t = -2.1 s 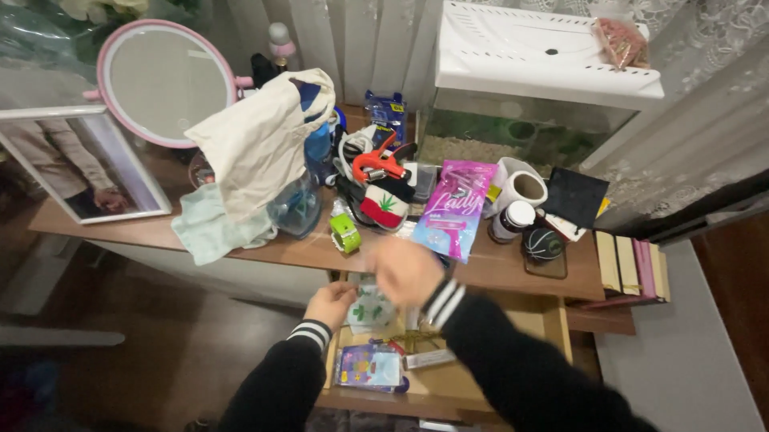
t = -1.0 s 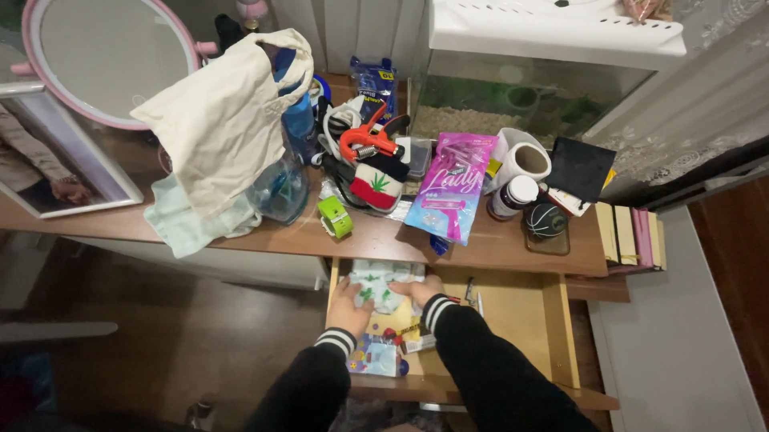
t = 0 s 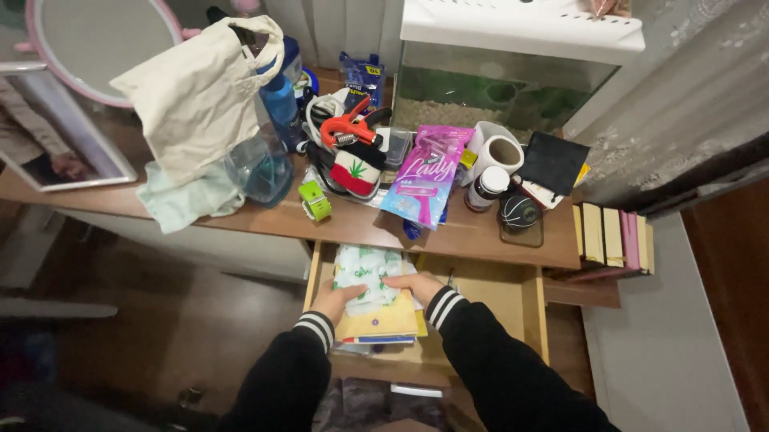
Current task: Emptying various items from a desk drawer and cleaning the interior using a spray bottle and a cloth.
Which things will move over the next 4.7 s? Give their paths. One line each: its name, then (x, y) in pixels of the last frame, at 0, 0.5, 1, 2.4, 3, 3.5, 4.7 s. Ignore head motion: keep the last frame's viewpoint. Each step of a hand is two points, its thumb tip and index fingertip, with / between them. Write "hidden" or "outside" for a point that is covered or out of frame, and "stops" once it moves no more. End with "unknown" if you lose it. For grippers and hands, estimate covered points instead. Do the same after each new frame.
stack of yellow envelopes and papers with leaf-print bag: (375, 296) (402, 337) (371, 286) (338, 109) stops
blue and purple plastic packet: (353, 348) (353, 348) (353, 348) (353, 348) (353, 348) (353, 348) (318, 279)
left hand: (385, 288)/(359, 281) (418, 354)/(391, 333) (386, 309)/(353, 297) (312, 165)/(291, 159) (316, 175)/(294, 172) (320, 218)/(329, 215) (320, 275)/(305, 258)
right hand: (374, 289)/(387, 285) (408, 353)/(408, 323) (367, 317)/(375, 277) (345, 117)/(366, 129) (349, 111)/(401, 117) (360, 274)/(349, 259) (366, 351)/(362, 315)

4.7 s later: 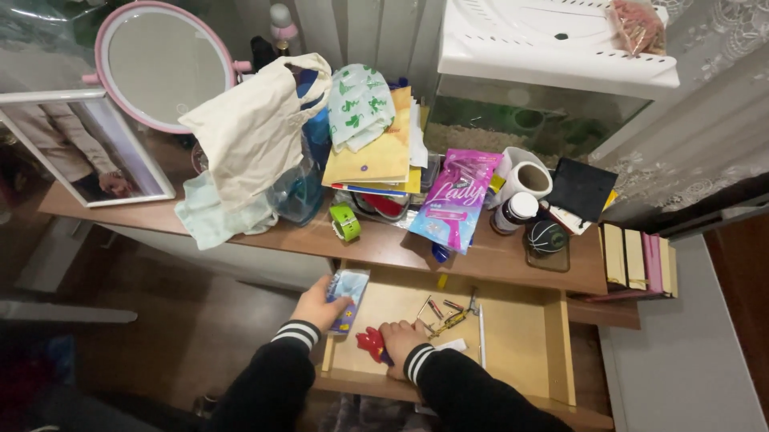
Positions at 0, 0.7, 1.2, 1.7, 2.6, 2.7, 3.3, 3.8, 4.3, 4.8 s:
blue and purple plastic packet: (346, 300) (359, 292) (393, 252) (391, 234) (400, 238) stops
red and blue toy water gun: (376, 344) (441, 298) (487, 269) (499, 259) stops
small white 502 glue box: (452, 347) (452, 347) (452, 347) (452, 347) (457, 211) (460, 195) (448, 176) stops
yellow and black pencil: (447, 324) (447, 324) (447, 324) (447, 324) (447, 324) (447, 324) (447, 324) (429, 336) (352, 266) (316, 238)
left hand: (347, 296)/(332, 277) (367, 284)/(357, 278) (401, 255)/(376, 252) (406, 244)/(365, 243) (374, 258)/(377, 256) (377, 258)/(381, 254) (395, 275)/(402, 280) (407, 321)/(408, 311) (321, 263)/(304, 251) (327, 280)/(317, 253)
right hand: (390, 372)/(385, 335) (417, 299)/(430, 286) (489, 285)/(491, 244) (487, 295)/(478, 266) (463, 218)/(484, 212) (466, 202)/(487, 202) (449, 337)/(448, 330) (440, 340)/(444, 333) (375, 276)/(379, 271) (343, 247)/(340, 242)

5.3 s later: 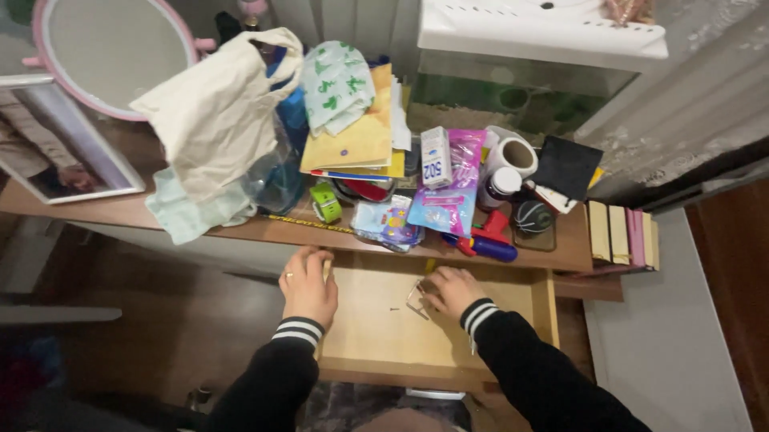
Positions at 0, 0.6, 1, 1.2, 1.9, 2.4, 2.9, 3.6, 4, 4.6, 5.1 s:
silver hex key: (411, 302) (411, 302) (406, 308) (399, 310) (378, 316) (358, 311) (347, 318) (372, 309) (380, 317) (369, 310) (371, 308)
small red battery: (442, 288) (442, 288) (442, 288) (442, 288) (397, 298) (375, 308) (351, 319) (379, 313) (385, 320) (375, 315) (376, 314)
small dark battery: (422, 290) (422, 290) (422, 290) (422, 290) (424, 291) (364, 292) (351, 323) (377, 317) (382, 322) (373, 318) (374, 316)
small black rectangular metal piece: (447, 303) (447, 303) (447, 303) (447, 303) (447, 303) (447, 303) (442, 305) (435, 308) (417, 308) (378, 313) (379, 311)
left hand: (331, 280)/(327, 259) (386, 315)/(388, 306) (394, 307)/(387, 306) (387, 295)/(399, 302) (374, 302)/(380, 302) (346, 297)/(360, 303) (332, 302)/(346, 305) (357, 293)/(376, 301) (369, 296)/(384, 303) (356, 297)/(375, 300) (356, 292)/(377, 295)
right hand: (427, 296)/(429, 278) (418, 318)/(419, 311) (411, 322)/(418, 319) (393, 331)/(401, 327) (428, 296)/(425, 288) (382, 286)/(378, 279) (366, 302)/(367, 298) (433, 321)/(430, 301) (414, 318)/(417, 304) (424, 310)/(420, 299) (389, 307)/(389, 305)

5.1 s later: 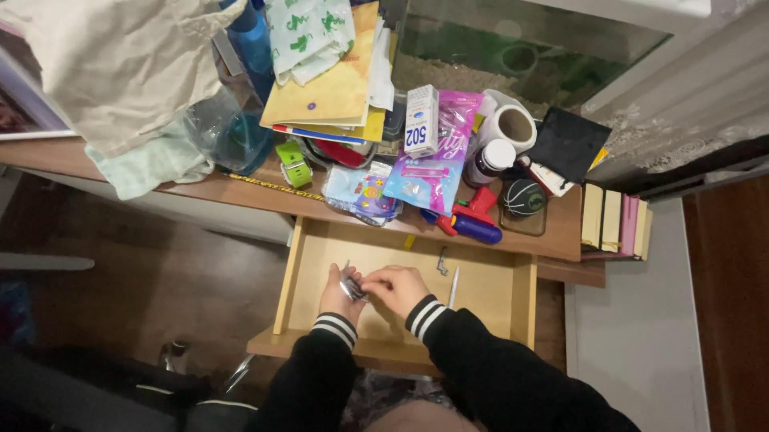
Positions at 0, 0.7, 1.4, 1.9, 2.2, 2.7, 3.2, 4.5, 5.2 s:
silver hex key: (346, 282) (327, 282) (352, 276) (365, 284) (369, 285) (337, 272) (238, 193) (252, 194) (254, 205)
small red battery: (352, 288) (334, 287) (356, 289) (372, 291) (375, 292) (345, 277) (252, 198) (253, 187) (257, 192)
small dark battery: (350, 290) (332, 289) (354, 291) (369, 293) (372, 294) (342, 280) (251, 201) (252, 183) (258, 188)
small black rectangular metal piece: (353, 287) (336, 284) (358, 287) (373, 290) (377, 291) (346, 276) (254, 198) (256, 183) (263, 185)
left hand: (331, 265)/(354, 269) (315, 266)/(331, 270) (344, 267)/(362, 274) (357, 267)/(372, 275) (359, 267)/(376, 276) (326, 254)/(338, 260) (221, 183)/(241, 187) (250, 192)/(230, 168) (247, 213)/(208, 193)
right hand: (363, 285)/(363, 282) (366, 291)/(366, 284) (350, 293)/(355, 283) (412, 294)/(414, 285) (393, 287)/(396, 278) (368, 269)/(367, 267) (258, 211)/(257, 192) (273, 194)/(274, 192) (365, 249)/(365, 243)

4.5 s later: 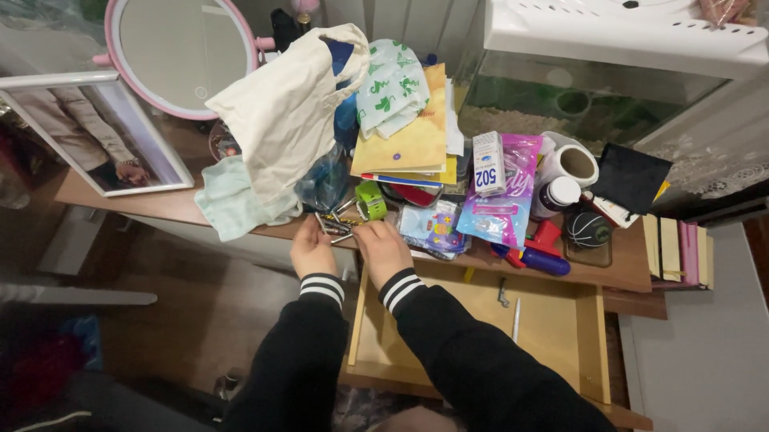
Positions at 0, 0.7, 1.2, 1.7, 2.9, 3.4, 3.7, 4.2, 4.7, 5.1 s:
white pen: (515, 320) (515, 320) (519, 323) (492, 288) (622, 253) (638, 241) (632, 241) (627, 250) (623, 258) (623, 258)
small grey metal fitting: (502, 293) (502, 293) (502, 293) (502, 293) (632, 275) (614, 273) stops
small yellow stick: (469, 275) (469, 275) (469, 275) hidden (611, 275) (603, 251) (593, 250) stops
cream cloth bag: (286, 110) (286, 110) (286, 110) (286, 110) (286, 110) (286, 110) (286, 110) (286, 110) (286, 110) (305, 93)
left hand: (329, 233)/(312, 212) (330, 253)/(301, 236) (423, 296)/(424, 279) (475, 282)/(463, 273) (611, 284)/(618, 273) (606, 261)/(616, 253) (599, 267)/(611, 261) (579, 295)/(602, 280) (371, 244)/(387, 229) (307, 99)/(250, 46)
right hand: (355, 235)/(355, 233) (436, 284)/(436, 278) (507, 337)/(530, 334) (496, 305)/(497, 283) (631, 263)/(624, 245) (626, 259)/(630, 251) (623, 261)/(645, 243) (625, 257)/(663, 235) (426, 236)/(427, 211) (351, 163)/(367, 116)

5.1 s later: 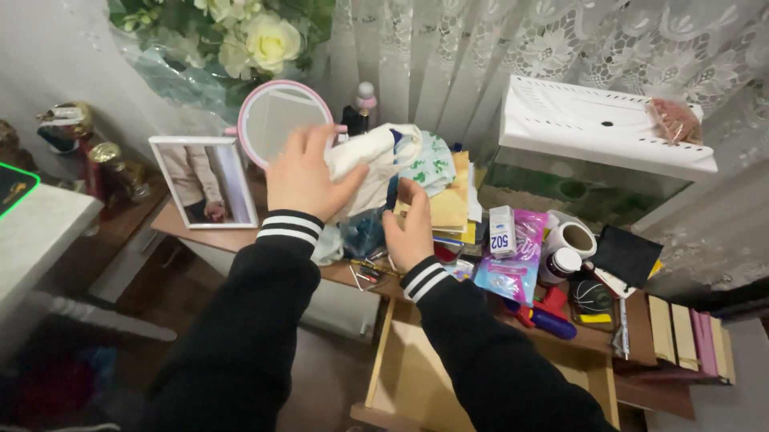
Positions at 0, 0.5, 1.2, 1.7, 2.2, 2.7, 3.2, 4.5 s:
cream cloth bag: (364, 162) (371, 133) (350, 271) (346, 285) (335, 268) (340, 295) (283, 245) (435, 402)
clear spray bottle with red trigger: (361, 228) (361, 228) (361, 228) (361, 228) (361, 228) (361, 228) (366, 201) (538, 430)
left hand: (367, 166)/(335, 130) (354, 125)/(348, 115) (330, 244)/(318, 247) (313, 299)/(331, 251) (323, 291)/(330, 257) (351, 291)/(342, 253) (284, 237)/(271, 220) (430, 427)/(430, 405)
right hand: (388, 214)/(404, 182) (356, 210)/(386, 176) (331, 242)/(338, 221) (325, 268)/(319, 263) (343, 266)/(363, 251) (335, 259)/(332, 283) (333, 200)/(360, 145) (493, 402)/(510, 400)

